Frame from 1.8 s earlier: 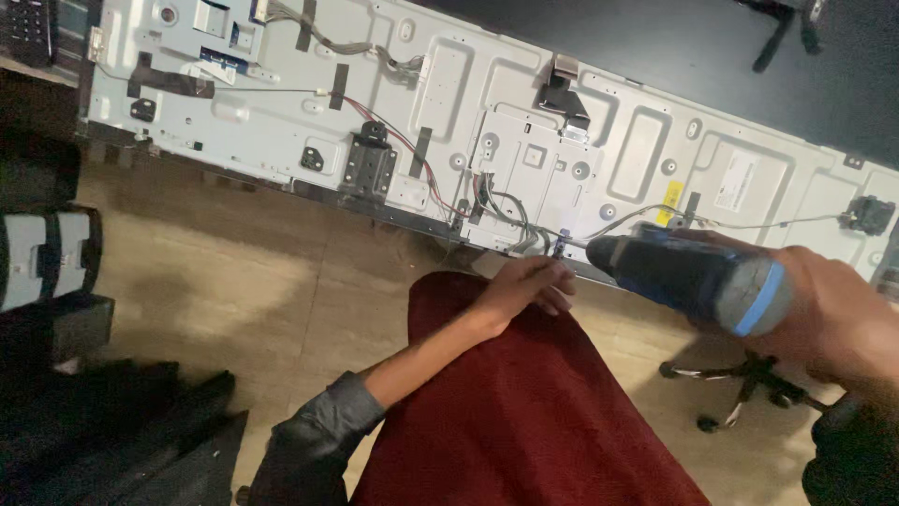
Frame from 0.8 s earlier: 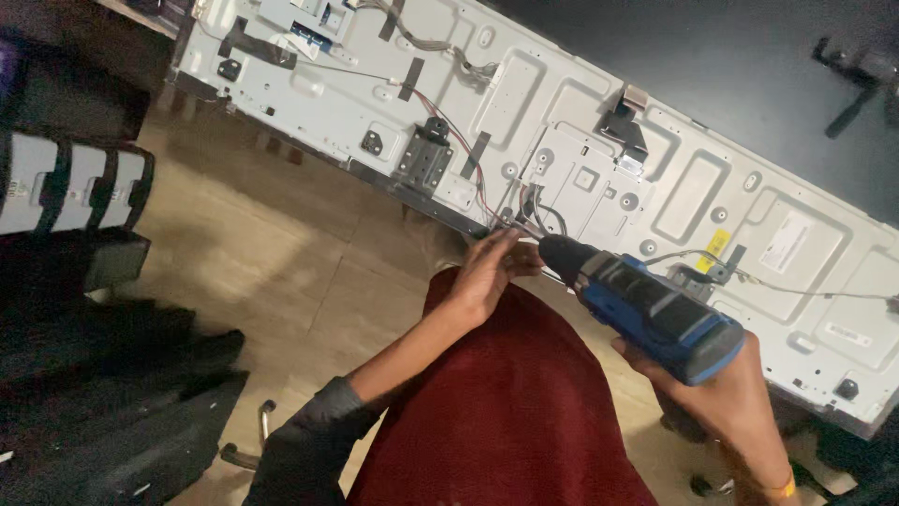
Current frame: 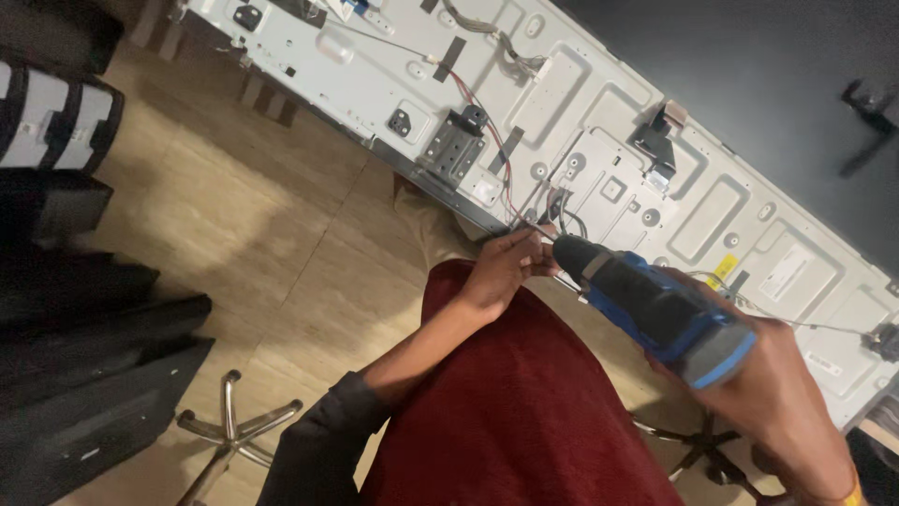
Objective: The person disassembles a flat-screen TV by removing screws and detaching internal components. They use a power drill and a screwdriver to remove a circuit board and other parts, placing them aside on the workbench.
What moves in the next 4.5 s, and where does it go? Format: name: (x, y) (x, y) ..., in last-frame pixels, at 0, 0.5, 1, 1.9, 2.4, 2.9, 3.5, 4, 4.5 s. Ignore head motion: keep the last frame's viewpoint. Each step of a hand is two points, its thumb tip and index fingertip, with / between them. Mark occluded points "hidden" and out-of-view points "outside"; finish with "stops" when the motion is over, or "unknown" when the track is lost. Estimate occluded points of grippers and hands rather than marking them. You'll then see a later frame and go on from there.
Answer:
blue and black cordless drill: (657, 309) (656, 300) (662, 256) (770, 259) (735, 258) (760, 258) (777, 300) stops
small black plastic clip: (537, 234) (537, 234) (537, 234) (537, 234) (537, 234) (536, 230) (485, 185) (338, 33) outside
left hand: (538, 238)/(540, 250) (538, 237)/(557, 236) (529, 245)/(549, 246) (510, 201)/(511, 219) (533, 250)/(507, 235) (529, 237)/(500, 246) (492, 172)/(486, 194) outside/(352, 24) outside
right hand: (652, 353)/(666, 285) (709, 342)/(685, 262) (694, 315)/(690, 252) (798, 310)/(870, 258) (777, 293)/(812, 233) (776, 303)/(803, 271) (632, 280)/(637, 265) (349, 72)/(342, 41) (410, 121)/(414, 107)

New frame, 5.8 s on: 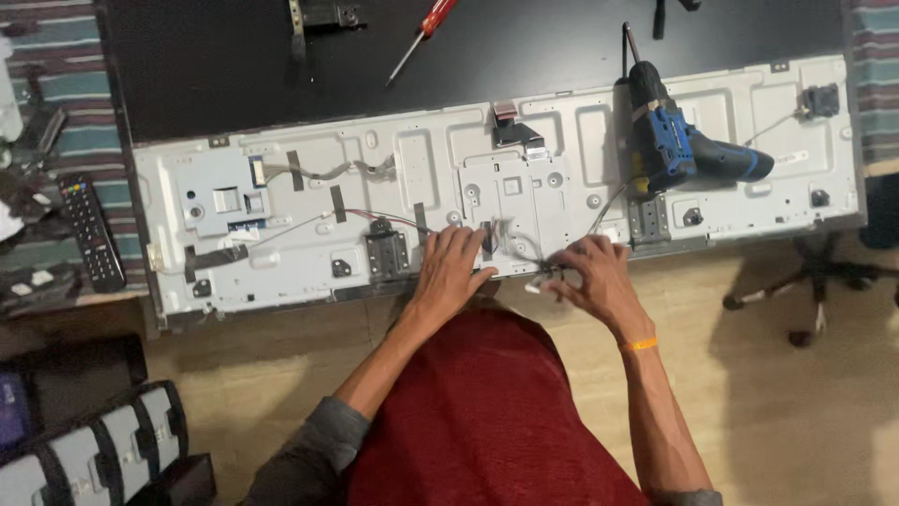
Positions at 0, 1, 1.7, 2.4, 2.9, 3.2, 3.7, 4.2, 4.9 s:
grey metal cover plate: (514, 200) (554, 177) (123, 231) outside outside (1, 164) stops
left hand: (490, 272)/(479, 234) (478, 212)/(466, 197) (120, 285)/(115, 270) outside unknown
right hand: (546, 292)/(557, 265) (620, 182)/(624, 171) (571, 192)/(568, 186) (601, 239)/(599, 231) (592, 251)/(592, 242) (571, 265)/(571, 245) (561, 246)/(565, 241) (556, 232)/(560, 229) (549, 287)/(556, 267)

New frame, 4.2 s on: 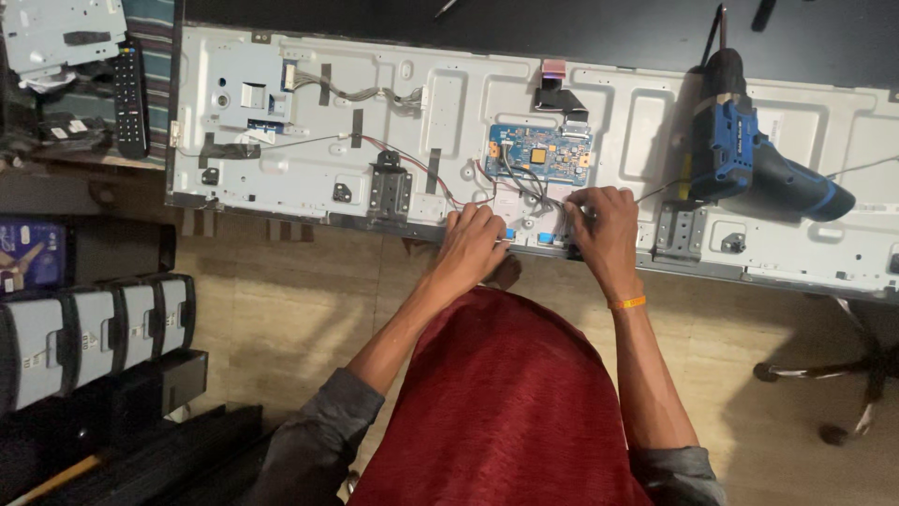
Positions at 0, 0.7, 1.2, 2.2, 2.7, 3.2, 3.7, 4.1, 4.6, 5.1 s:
blue circuit board with ribbon cables: (538, 155) (538, 155) (538, 155) (538, 155) (538, 155) (537, 150) (547, 89) (354, 112) (107, 78) (34, 21)
left hand: (505, 245)/(501, 236) (504, 257)/(503, 237) (540, 261)/(538, 242) (509, 168)/(499, 141) (467, 141)/(472, 122) (490, 127)/(488, 114) (488, 67)/(492, 59) (319, 141)/(322, 132) (102, 100)/(108, 97) (76, 93)/(87, 90)
right hand: (568, 206)/(573, 204) (545, 262)/(557, 242) (545, 266)/(558, 242) (564, 173)/(592, 140) (608, 145)/(607, 127) (588, 135)/(596, 123) (616, 73)/(620, 56) (481, 91)/(479, 84) (458, 116)/(460, 114) (503, 123)/(505, 119)

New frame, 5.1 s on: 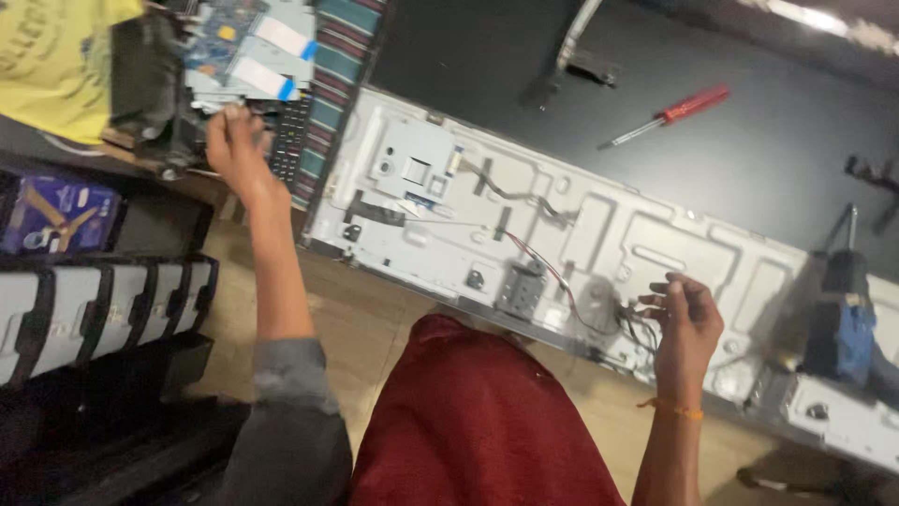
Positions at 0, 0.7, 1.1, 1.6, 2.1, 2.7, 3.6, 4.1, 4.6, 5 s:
blue and black cordless drill: (847, 335) (847, 335) (851, 345) (740, 486) (670, 437) (654, 330) (674, 448) (666, 444) (656, 431) (643, 384)
left hand: (234, 113)/(242, 109) (495, 334)/(494, 329) (555, 365)/(554, 359) (568, 338)/(574, 331) (565, 311)/(572, 308) (566, 327)/(575, 327) (528, 314)/(539, 310) (547, 336)/(563, 345) (551, 337)/(565, 340) (536, 337)/(548, 345)
right hand: (675, 285)/(668, 275) (803, 393)/(830, 369) (845, 362)/(879, 331) (698, 490)/(729, 442) (636, 447)/(669, 399) (658, 375)/(674, 317) (665, 480)/(679, 417) (654, 474)/(670, 434) (647, 461)/(660, 407) (646, 426)/(656, 365)

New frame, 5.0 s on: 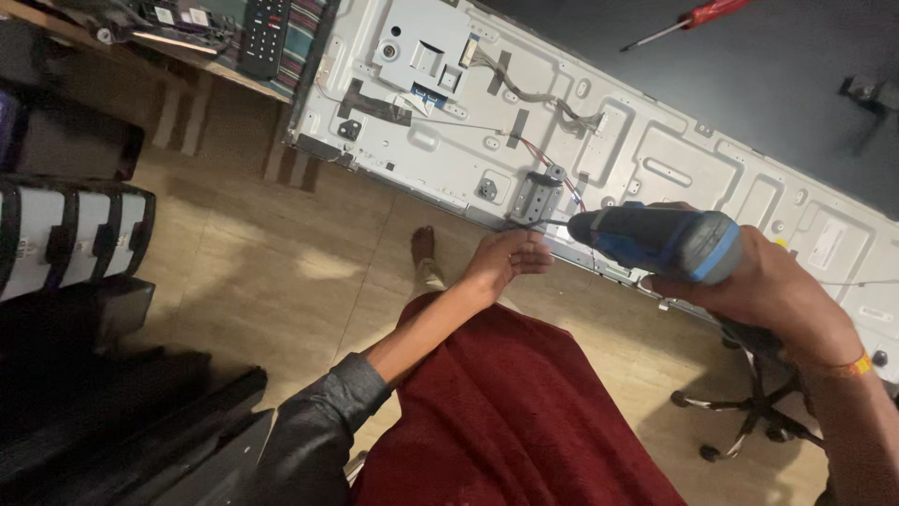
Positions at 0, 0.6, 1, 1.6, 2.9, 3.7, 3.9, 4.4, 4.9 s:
blue and black cordless drill: (660, 239) (652, 282) (619, 286) (617, 286) (614, 280) (628, 209) (654, 241) (645, 240) (638, 236)
left hand: (526, 233)/(537, 242) (513, 223)/(527, 220) (516, 230)/(530, 231) (516, 227)/(531, 232) (523, 225)/(534, 233) (510, 212)/(526, 215) (512, 191)/(529, 207) (532, 189)/(548, 196) (532, 190)/(546, 198)
right hand: (647, 292)/(658, 238) (624, 330)/(651, 293) (593, 322)/(619, 281) (590, 321)/(613, 285) (587, 320)/(617, 255) (621, 263)/(646, 224) (636, 295)/(652, 240) (620, 280)/(648, 254) (613, 279)/(639, 254)

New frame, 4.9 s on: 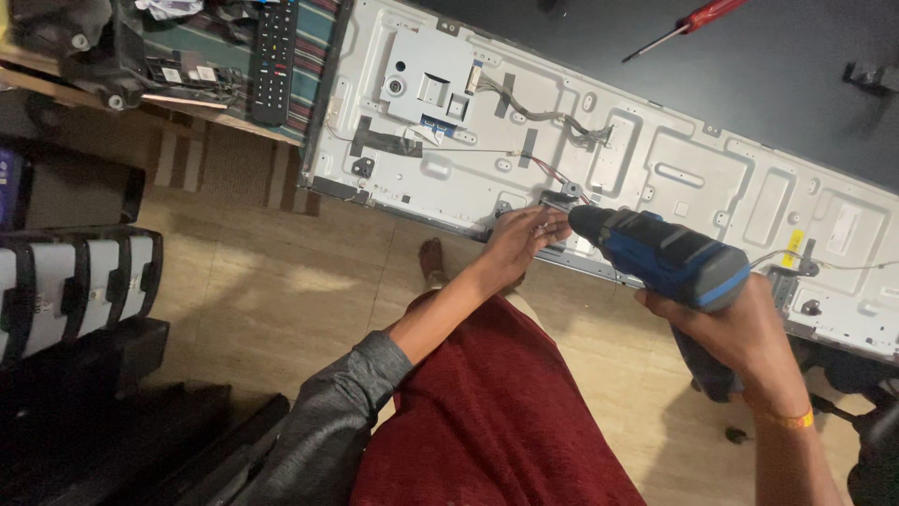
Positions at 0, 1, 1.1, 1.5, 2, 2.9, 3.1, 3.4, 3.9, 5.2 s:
blue and black cordless drill: (664, 257) (656, 260) (654, 258) (654, 187) (669, 238) (734, 310) (736, 271) (666, 220) (592, 183) (843, 414)
black mounting bracket: (559, 208) (559, 208) (559, 208) (559, 208) (559, 208) (555, 197) (504, 115) outside outside hidden
left hand: (545, 207)/(560, 214) (545, 221)/(560, 213) (542, 213)/(556, 211) (537, 227)/(554, 223) (529, 209)/(543, 214) (542, 175)/(535, 169) (477, 100)/(472, 106) outside outside (715, 263)/(710, 257)
right hand: (644, 303)/(666, 274) (659, 301)/(662, 229) (682, 299)/(655, 223) (659, 249)/(669, 190) (661, 287)/(680, 241) (686, 345)/(710, 306) (678, 310)/(698, 257) (615, 227)/(636, 184) (560, 181)/(588, 148) (803, 410)/(849, 386)

